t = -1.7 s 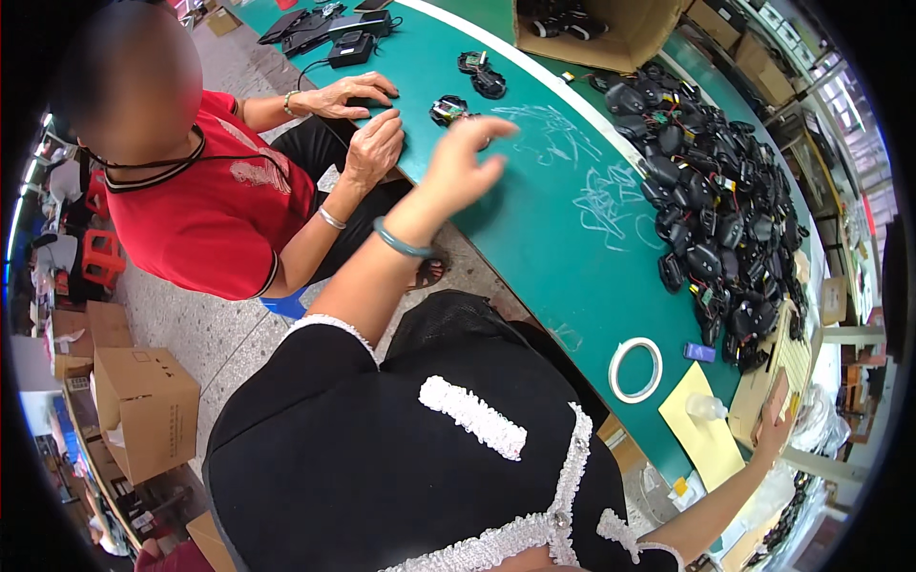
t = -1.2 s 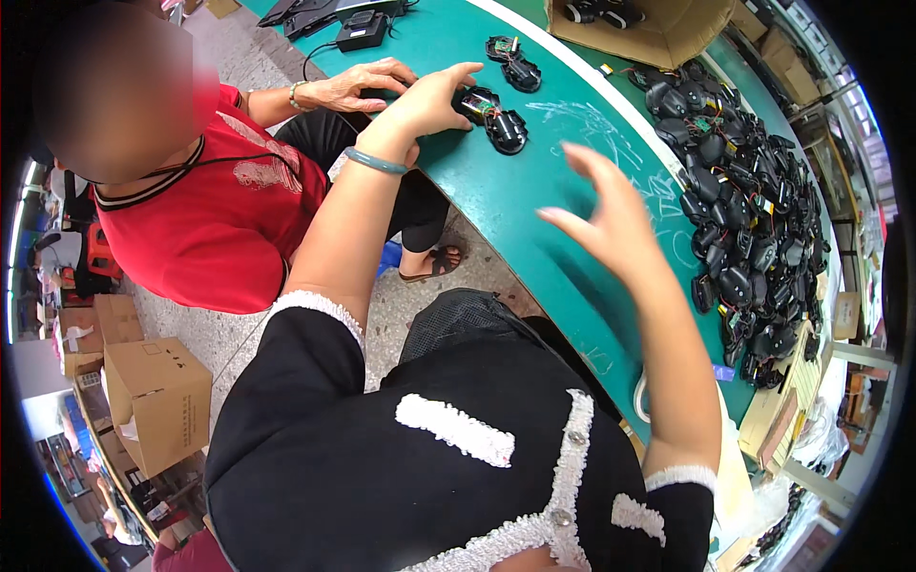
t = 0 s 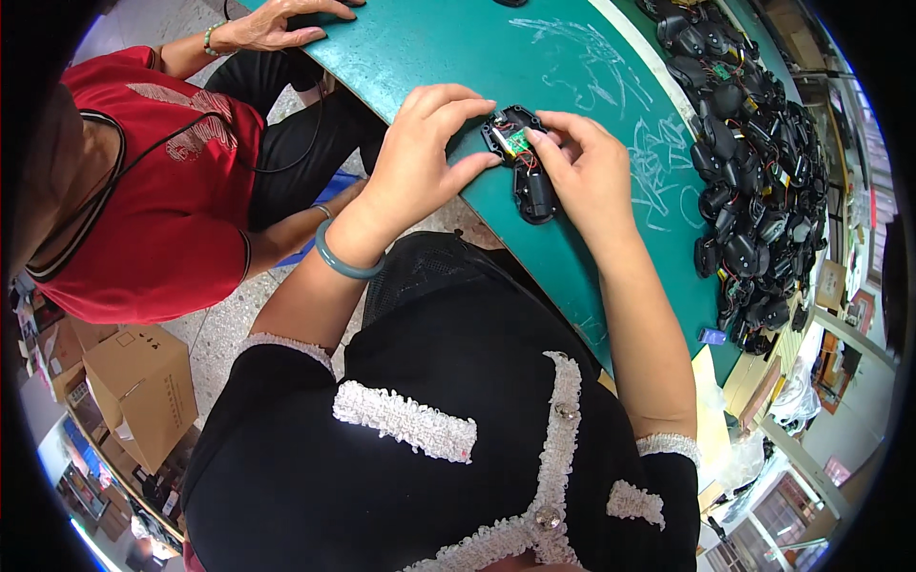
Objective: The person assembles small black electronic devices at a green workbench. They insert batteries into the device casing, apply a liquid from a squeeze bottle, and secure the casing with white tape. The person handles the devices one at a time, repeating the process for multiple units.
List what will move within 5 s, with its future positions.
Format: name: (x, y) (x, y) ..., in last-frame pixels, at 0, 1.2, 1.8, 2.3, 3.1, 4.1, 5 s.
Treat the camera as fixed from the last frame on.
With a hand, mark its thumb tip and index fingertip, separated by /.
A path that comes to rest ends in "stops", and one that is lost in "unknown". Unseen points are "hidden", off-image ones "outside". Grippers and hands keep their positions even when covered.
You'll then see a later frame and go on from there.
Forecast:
opened black computer mouse with wired battery: (524, 162) (499, 157) (502, 160) (512, 158) (509, 157) (637, 290) (636, 305)
left hand: (485, 157)/(493, 105) (508, 162)/(486, 108) (503, 154)/(490, 105) (488, 101)/(493, 85) (504, 102)/(511, 96) (582, 288)/(667, 252) unknown
right hand: (533, 138)/(539, 122) (529, 117)/(539, 115) (528, 118)/(538, 118) (530, 117)/(540, 115) (525, 114)/(539, 115) (649, 279)/(663, 262) (640, 357)/(659, 347)

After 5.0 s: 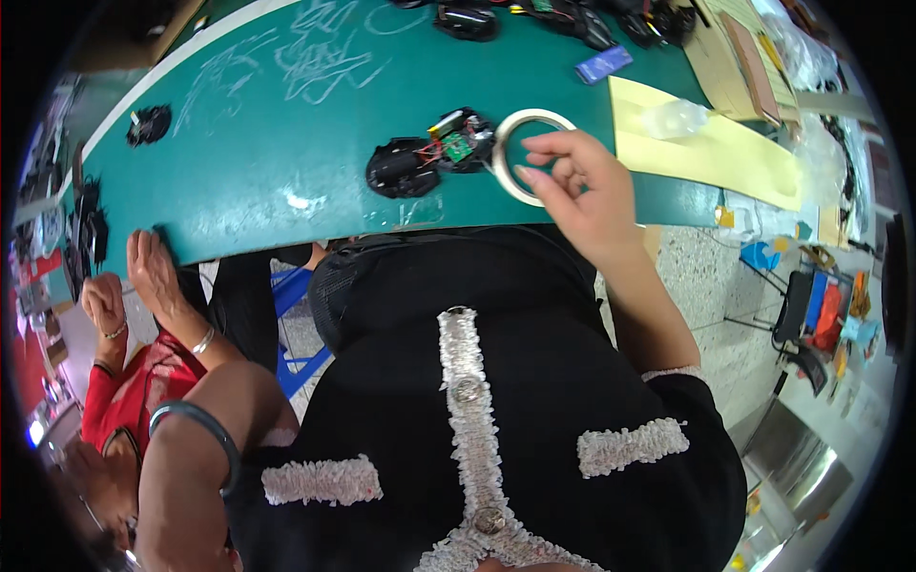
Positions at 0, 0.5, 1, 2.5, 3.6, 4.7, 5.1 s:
opened black computer mouse with wired battery: (431, 153) (431, 153) (429, 155) (409, 170) (402, 166) (411, 187) (362, 166)
right hand: (528, 177)/(533, 146) (547, 175)/(556, 151) (470, 163)/(455, 92) (453, 181)/(464, 125) (436, 194)/(447, 129) (445, 153)/(452, 142) (395, 135)/(403, 124)

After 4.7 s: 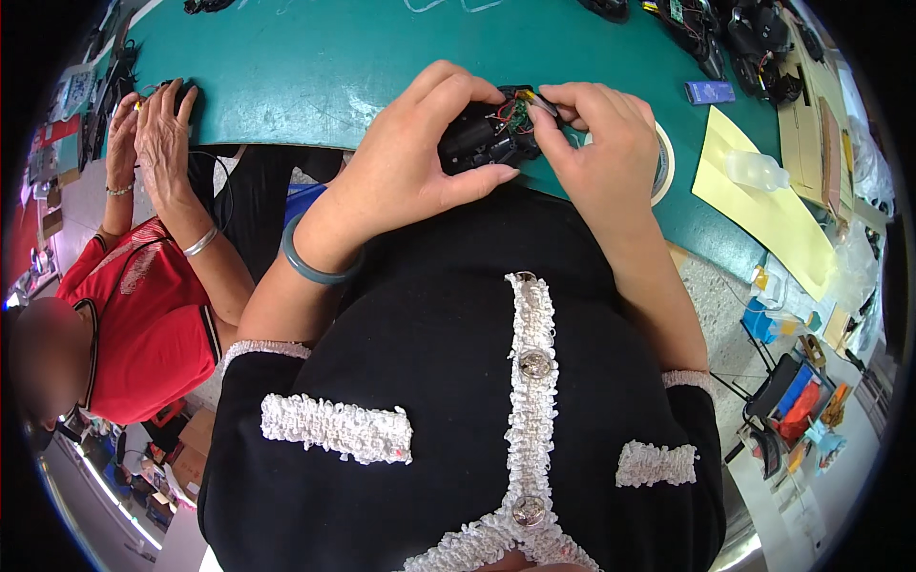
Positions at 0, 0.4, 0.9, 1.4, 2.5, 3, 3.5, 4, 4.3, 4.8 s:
opened black computer mouse with wired battery: (497, 129) (454, 88) (387, 66) (388, 58) (408, 40) (407, 33) (406, 31) (410, 34) (395, 44) (393, 39)
left hand: (501, 171)/(496, 102) (465, 123)/(442, 59) (406, 88)/(365, 47) (398, 82)/(369, 44) (394, 54)/(385, 37) (399, 59)/(388, 25) (409, 66)/(382, 15) (419, 74)/(397, 27) (396, 63)/(363, 34) (396, 63)/(368, 35)
right hand: (540, 109)/(552, 102) (498, 71)/(510, 64) (410, 38)/(418, 29) (414, 33)/(416, 22) (416, 19)/(423, 14) (409, 9)/(417, 5) (414, 6)/(422, 4) (403, 9)/(420, 6) (415, 7)/outside (407, 11)/outside

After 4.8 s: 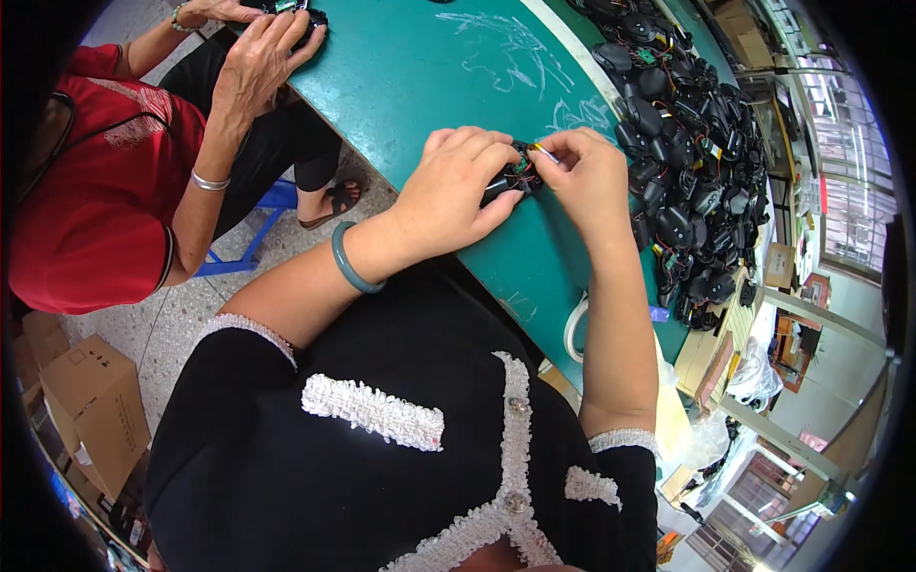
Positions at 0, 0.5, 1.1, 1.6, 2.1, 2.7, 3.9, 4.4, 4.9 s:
opened black computer mouse with wired battery: (517, 172) (514, 174) (518, 174) (519, 172) (514, 172) (477, 148) (452, 115) (451, 113) (461, 148)
left hand: (510, 193)/(514, 160) (513, 197)/(514, 162) (515, 195)/(518, 160) (516, 194)/(519, 159) (516, 196)/(520, 156) (485, 171)/(471, 126) (432, 85)/(440, 58) (430, 83)/(441, 57) (472, 102)/(482, 92)
right hand: (537, 158)/(545, 152) (541, 160)/(542, 152) (540, 163)/(542, 152) (540, 163)/(542, 151) (534, 169)/(543, 144) (507, 132)/(507, 118) (460, 77)/(463, 84) (463, 77)/(462, 82) (481, 119)/(488, 90)

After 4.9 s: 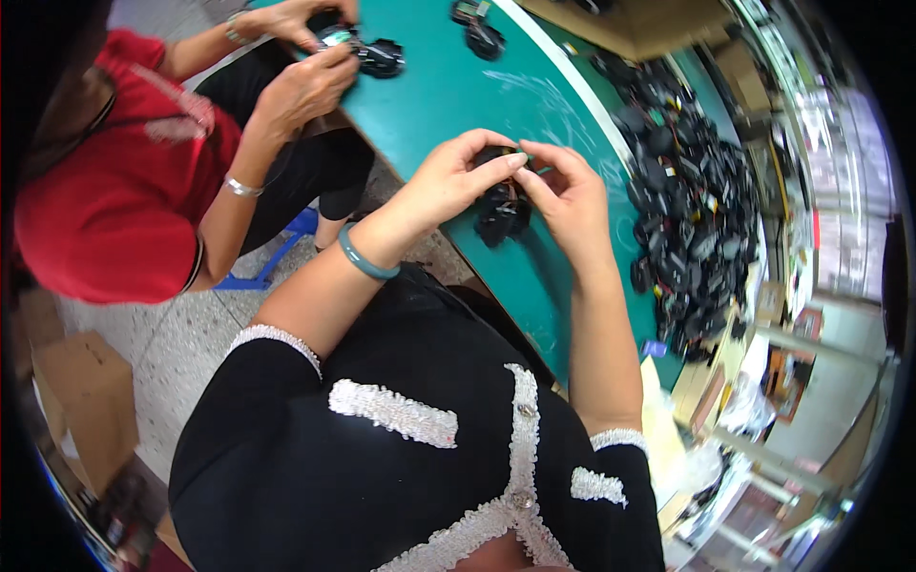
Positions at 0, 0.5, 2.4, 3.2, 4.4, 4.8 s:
opened black computer mouse with wired battery: (502, 197) (567, 266) (577, 327) (577, 326) (563, 307) (559, 308)
translucent squeeze bottle with a needle tip: (655, 402) (655, 402) (639, 351) (640, 351) (609, 372) (616, 357)
left hand: (518, 159)/(523, 150) (588, 232)/(587, 235) (584, 309)/(587, 298) (583, 306)/(585, 295) (572, 293)/(567, 282) (568, 289)/(560, 281)
right hand: (521, 174)/(528, 148) (551, 302)/(577, 271) (617, 359)/(643, 345) (627, 359)/(643, 346) (596, 390)/(588, 341) (588, 363)/(614, 342)

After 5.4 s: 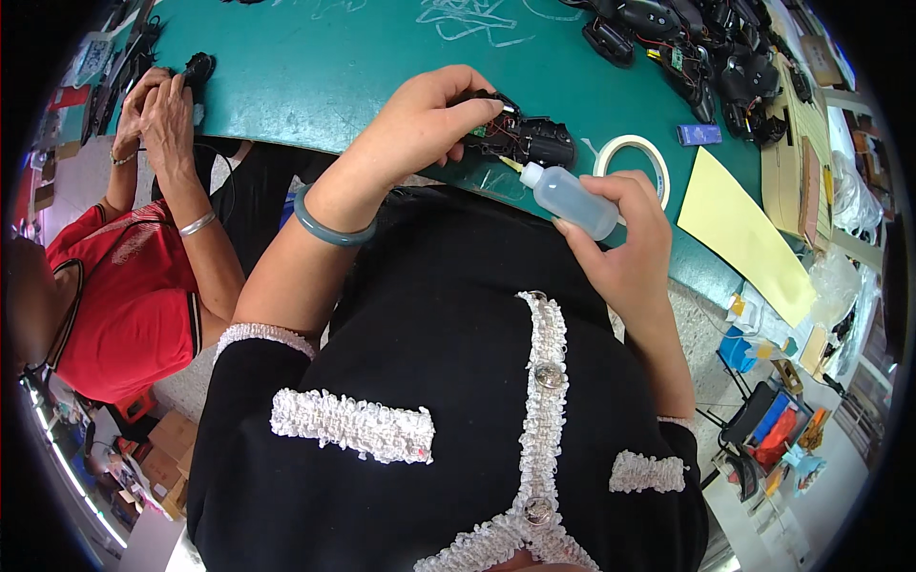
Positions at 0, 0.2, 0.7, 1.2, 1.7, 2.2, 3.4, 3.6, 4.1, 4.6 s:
opened black computer mouse with wired battery: (515, 134) (514, 135) (512, 135) (513, 135) (510, 132) (508, 133) (549, 137) (547, 140) (526, 162) (538, 179)
translucent squeeze bottle with a needle tip: (572, 200) (573, 201) (581, 200) (572, 199) (746, 211) stops
left hand: (497, 105)/(498, 105) (498, 106)/(497, 106) (496, 104)/(497, 105) (497, 106)/(496, 105) (487, 100)/(487, 102) (486, 103)/(487, 101) (531, 133)/(527, 96) (534, 126)/(526, 87) (517, 122)/(531, 111) (537, 150)/(543, 119)
right hand: (570, 221)/(590, 187) (574, 220)/(591, 187) (585, 223)/(603, 190) (576, 222)/(592, 183) (724, 209)/(754, 202) (587, 213)/(615, 162) (570, 193)/(554, 171) (532, 206)/(497, 183) (580, 155)/(629, 119) (581, 148)/(602, 135)

